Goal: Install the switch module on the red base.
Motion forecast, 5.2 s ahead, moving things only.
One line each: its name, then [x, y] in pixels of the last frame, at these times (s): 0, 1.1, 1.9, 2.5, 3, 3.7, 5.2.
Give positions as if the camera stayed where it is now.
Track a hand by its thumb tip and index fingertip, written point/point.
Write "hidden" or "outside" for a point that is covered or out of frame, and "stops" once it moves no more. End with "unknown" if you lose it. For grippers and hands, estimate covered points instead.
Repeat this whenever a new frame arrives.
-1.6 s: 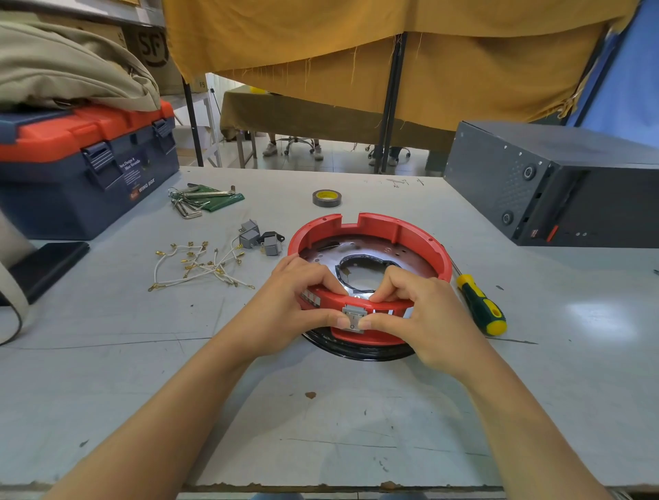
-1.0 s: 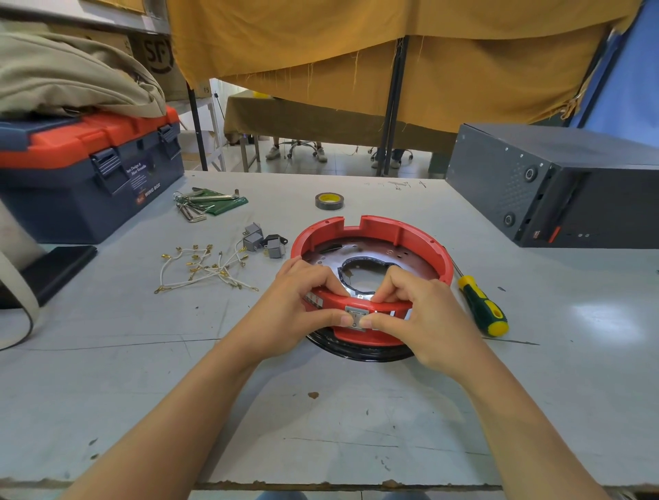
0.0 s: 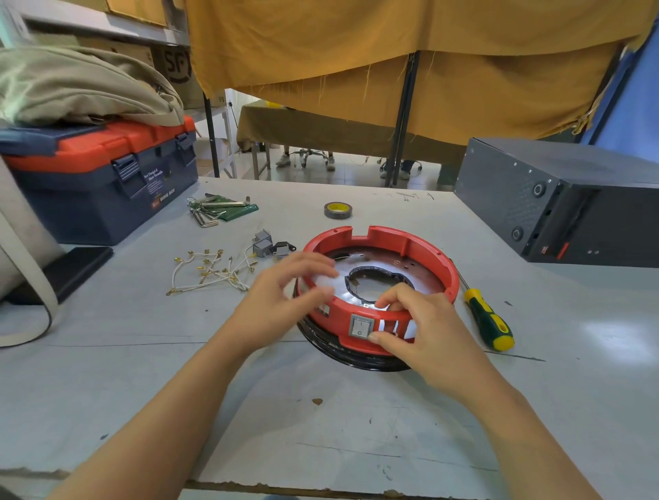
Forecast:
round red base: [377, 295] [376, 285] [370, 272] stops
gray rocker switch: [281, 249] [285, 244] [372, 286] [391, 297] [381, 293] [379, 305] [378, 292]
left hand: [333, 286]/[338, 276] [289, 249]/[288, 229] [374, 301]/[377, 273] [343, 264]/[351, 257] [376, 302]/[373, 280] [380, 312]/[374, 300] [372, 299]/[374, 278]
right hand: [364, 333]/[375, 309] [363, 319]/[368, 303] [382, 268]/[369, 262] [396, 293]/[394, 281] [383, 291]/[369, 275] [370, 325]/[381, 300] [376, 299]/[385, 296]

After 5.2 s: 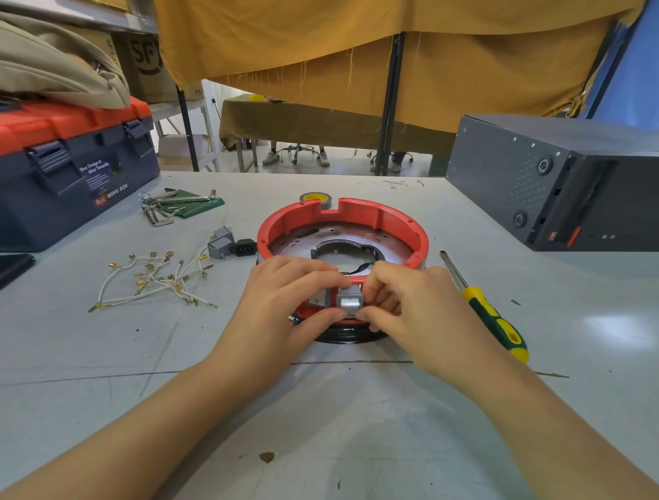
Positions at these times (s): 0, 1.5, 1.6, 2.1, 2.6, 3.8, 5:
gray rocker switch: [350, 300] [350, 298] [350, 297] [350, 295] [347, 299] [324, 296] [324, 296]
gray rocker switch: [219, 247] [219, 247] [219, 247] [219, 247] [219, 247] hidden [227, 228]
left hand: [343, 309]/[347, 280] [335, 300]/[342, 273] [333, 303]/[342, 273] [334, 301]/[339, 278] [333, 285]/[340, 279] [243, 265]/[231, 233] [235, 232]/[231, 205]
right hand: [350, 307]/[361, 303] [350, 303]/[349, 265] [348, 305]/[348, 270] [349, 302]/[351, 278] [356, 284]/[349, 275] [355, 277]/[355, 278] [357, 300]/[362, 270]

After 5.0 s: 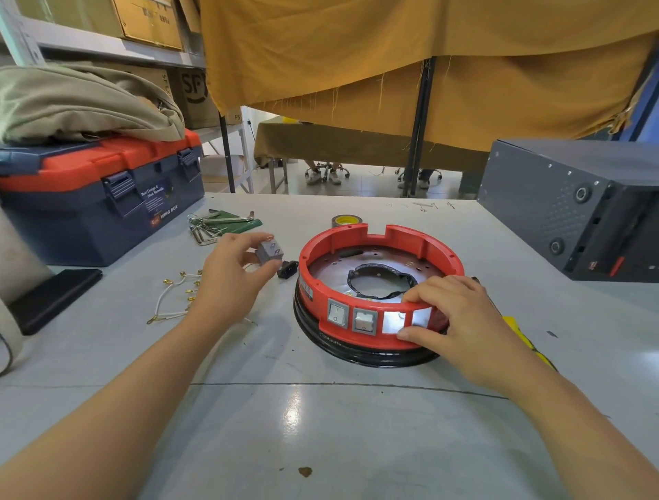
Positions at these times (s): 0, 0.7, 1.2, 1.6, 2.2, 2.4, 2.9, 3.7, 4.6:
gray rocker switch: [269, 252] [370, 302] [381, 316] [417, 308] [398, 335] [398, 339] [390, 337] [392, 333] [397, 327]
left hand: [276, 256]/[273, 232] [366, 323]/[366, 286] [376, 323]/[375, 291] [384, 345]/[381, 289] [369, 339]/[373, 289] [364, 338]/[366, 289] [385, 346]/[376, 298] [371, 311]/[371, 296] [405, 346]/[388, 302]
right hand: [390, 326]/[395, 298] [398, 300]/[371, 272] [372, 320]/[362, 290] [412, 316]/[405, 286] [389, 346]/[382, 309] [384, 353]/[385, 318] [383, 347]/[374, 318] [383, 339]/[395, 322] [393, 328]/[396, 321]

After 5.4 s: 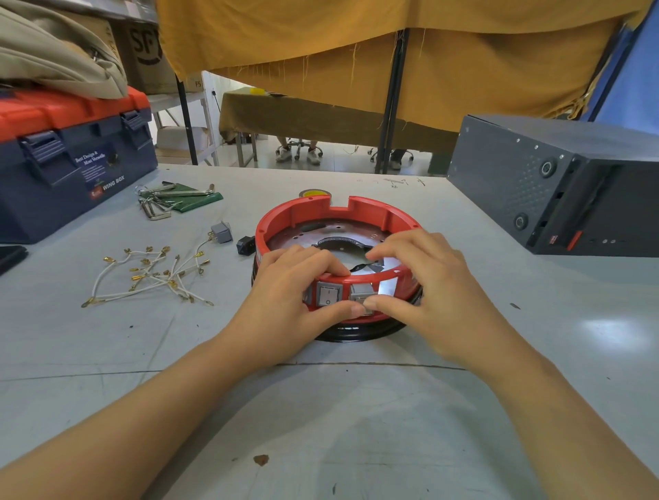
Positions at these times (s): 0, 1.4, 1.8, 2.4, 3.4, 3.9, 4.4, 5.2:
gray rocker switch: [361, 300] [361, 298] [361, 296] [360, 296] [321, 294] stops
gray rocker switch: [221, 233] [221, 233] [221, 233] [221, 233] [217, 231] [233, 229] [286, 209] [356, 293]
left hand: [370, 304]/[351, 281] [362, 286]/[351, 278] [360, 288]/[350, 276] [362, 292]/[352, 275] [215, 233]/[221, 210] [227, 229]/[235, 220] [303, 231]/[299, 198] [355, 294]/[354, 274]
right hand: [358, 294]/[359, 257] [357, 288]/[368, 277] [356, 289]/[370, 276] [366, 287]/[366, 274] [379, 297]/[378, 264] [381, 294]/[383, 260] [358, 291]/[365, 267] [355, 282]/[358, 276]

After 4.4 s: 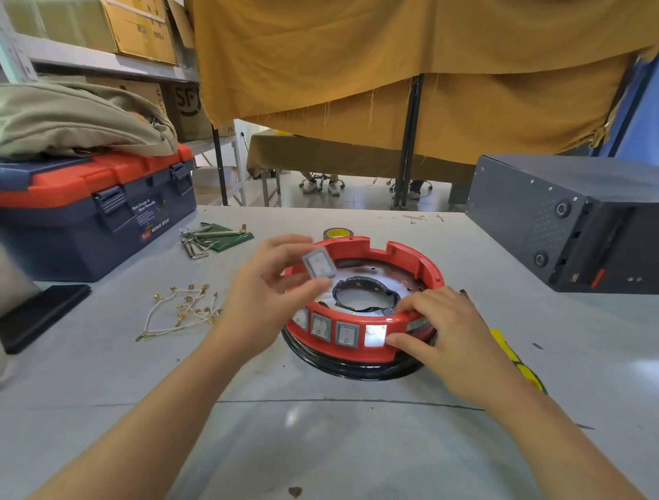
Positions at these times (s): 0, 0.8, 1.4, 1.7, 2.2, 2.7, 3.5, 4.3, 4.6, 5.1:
gray rocker switch: [319, 264] [380, 338] [401, 340] [381, 351] [373, 344] [375, 339] [376, 342] [377, 340] stops
left hand: [332, 279]/[328, 250] [379, 338]/[378, 318] [325, 300]/[346, 292] [389, 369]/[380, 316] [393, 364]/[377, 316] [388, 358]/[376, 315] [388, 357]/[376, 315] [386, 346]/[374, 317] [389, 348]/[373, 314] [369, 335]/[369, 309]
right hand: [381, 332]/[387, 308] [378, 326]/[382, 320] [400, 332]/[395, 321] [382, 348]/[387, 348] [377, 353]/[373, 340] [383, 348]/[379, 341] [384, 347]/[380, 344] [385, 334]/[384, 317] [380, 338]/[378, 308] [383, 335]/[379, 310]

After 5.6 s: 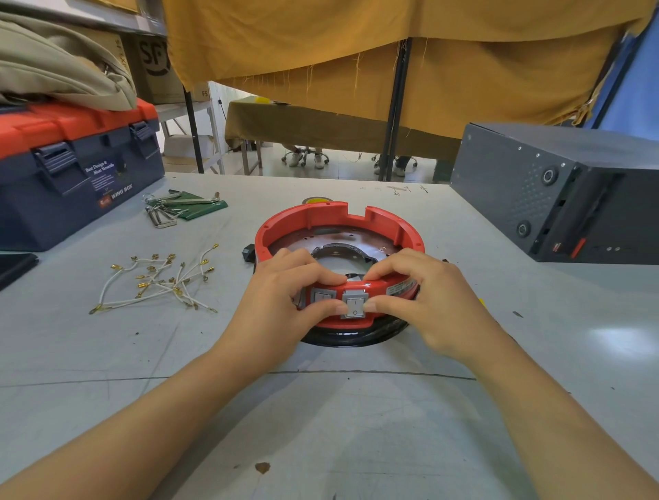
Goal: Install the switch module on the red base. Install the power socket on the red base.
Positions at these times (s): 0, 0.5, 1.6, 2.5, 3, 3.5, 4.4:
round red base: [339, 272] [340, 272] [335, 335] [344, 347] stops
gray rocker switch: [354, 304] [354, 302] [392, 403] hidden hidden hidden hidden
black power socket: [249, 254] [249, 254] [249, 254] [260, 246] [296, 213] [333, 208] [335, 239]
left hand: [348, 301]/[346, 278] [348, 297]/[347, 279] [247, 239]/[258, 237] [259, 250]/[266, 249] [298, 202]/[310, 203] [328, 210]/[350, 218] [305, 256]/[325, 238]
right hand: [361, 301]/[362, 280] [361, 297]/[362, 281] [412, 264]/[410, 266] [367, 259]/[357, 258] [347, 225]/[331, 201] [343, 221]/[332, 205] [347, 249]/[337, 233]

